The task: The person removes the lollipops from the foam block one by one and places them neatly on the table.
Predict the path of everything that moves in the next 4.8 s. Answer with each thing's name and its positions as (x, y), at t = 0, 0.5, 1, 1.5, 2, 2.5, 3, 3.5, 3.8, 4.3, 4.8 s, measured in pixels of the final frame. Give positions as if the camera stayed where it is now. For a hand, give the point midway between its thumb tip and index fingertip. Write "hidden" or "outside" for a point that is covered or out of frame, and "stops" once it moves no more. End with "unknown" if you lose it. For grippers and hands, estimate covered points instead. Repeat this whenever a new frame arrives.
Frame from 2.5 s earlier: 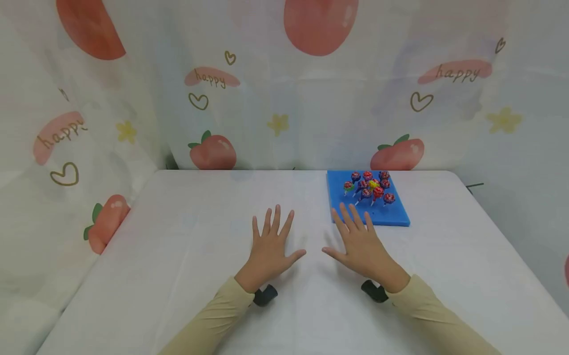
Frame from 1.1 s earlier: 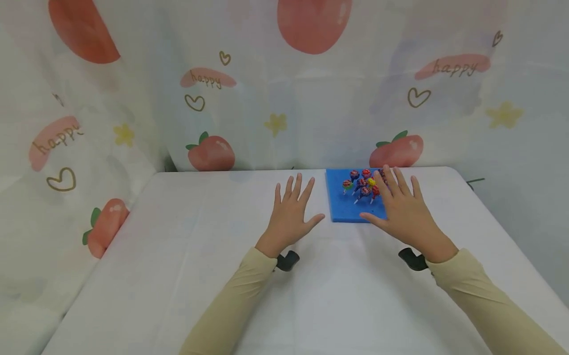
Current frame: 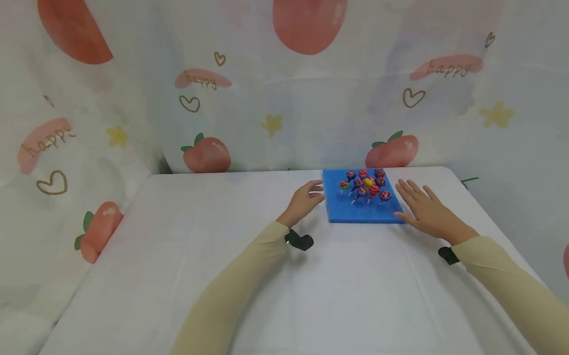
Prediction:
green lollipop: (343, 186) (343, 186) (343, 186) (344, 187) (343, 184) (337, 174) (307, 171) (267, 176) (243, 182) (218, 194) (207, 201)
left hand: (334, 188) (346, 185) (351, 186) (353, 188) (352, 186) (348, 178) (315, 176) (275, 183) (253, 189) (229, 199) (217, 206)
right hand: (405, 201) (400, 210) (399, 211) unknown

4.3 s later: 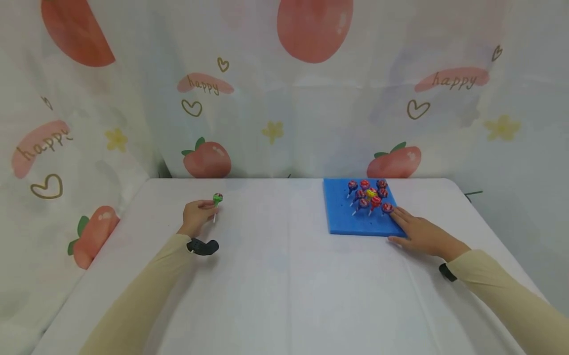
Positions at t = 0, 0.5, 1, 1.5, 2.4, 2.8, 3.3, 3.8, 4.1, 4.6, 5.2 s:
green lollipop: (217, 200) (206, 206) stops
left hand: (227, 205) (215, 212) (215, 214) (216, 212) (213, 201) (230, 181) (300, 178) (348, 193) (362, 199) (369, 205) (369, 206)

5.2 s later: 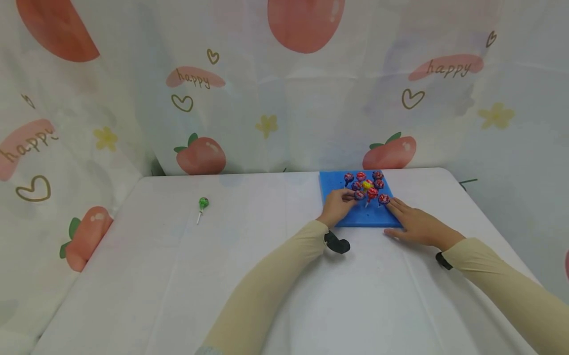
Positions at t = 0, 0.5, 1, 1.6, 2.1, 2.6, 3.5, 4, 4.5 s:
purple lollipop: (358, 196) (353, 193) (351, 190) (345, 187) (325, 180) (287, 178) (232, 192) (218, 200) (216, 202)
left hand: (366, 198) (363, 195) (362, 193) (356, 191) (338, 187) (300, 186) (243, 198) (229, 206) (226, 207)

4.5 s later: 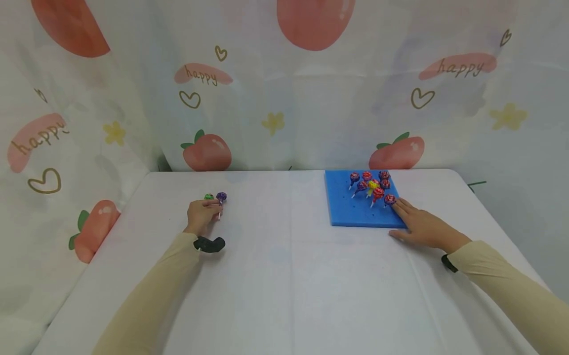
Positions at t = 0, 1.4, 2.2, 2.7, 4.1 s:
left hand: (232, 204) (231, 209) (226, 202) (229, 183) (344, 184)

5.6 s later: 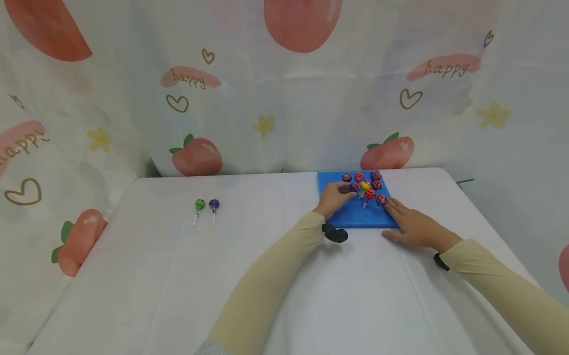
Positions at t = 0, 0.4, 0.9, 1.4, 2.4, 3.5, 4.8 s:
purple lollipop: (355, 187) (354, 186) (352, 185) (339, 184) (324, 177) (266, 185) (233, 202)
left hand: (363, 189) (363, 187) (362, 185) (357, 180) (335, 178) (278, 189) (244, 206)

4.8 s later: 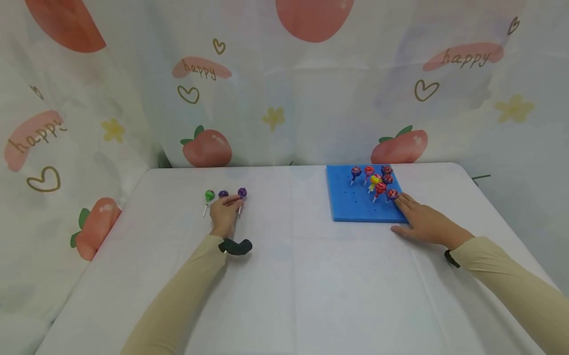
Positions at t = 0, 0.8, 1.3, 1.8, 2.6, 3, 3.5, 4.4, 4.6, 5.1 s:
left hand: (252, 199) (247, 200) (247, 202) (246, 201) (252, 187) (299, 179) (346, 178) (378, 184) stops

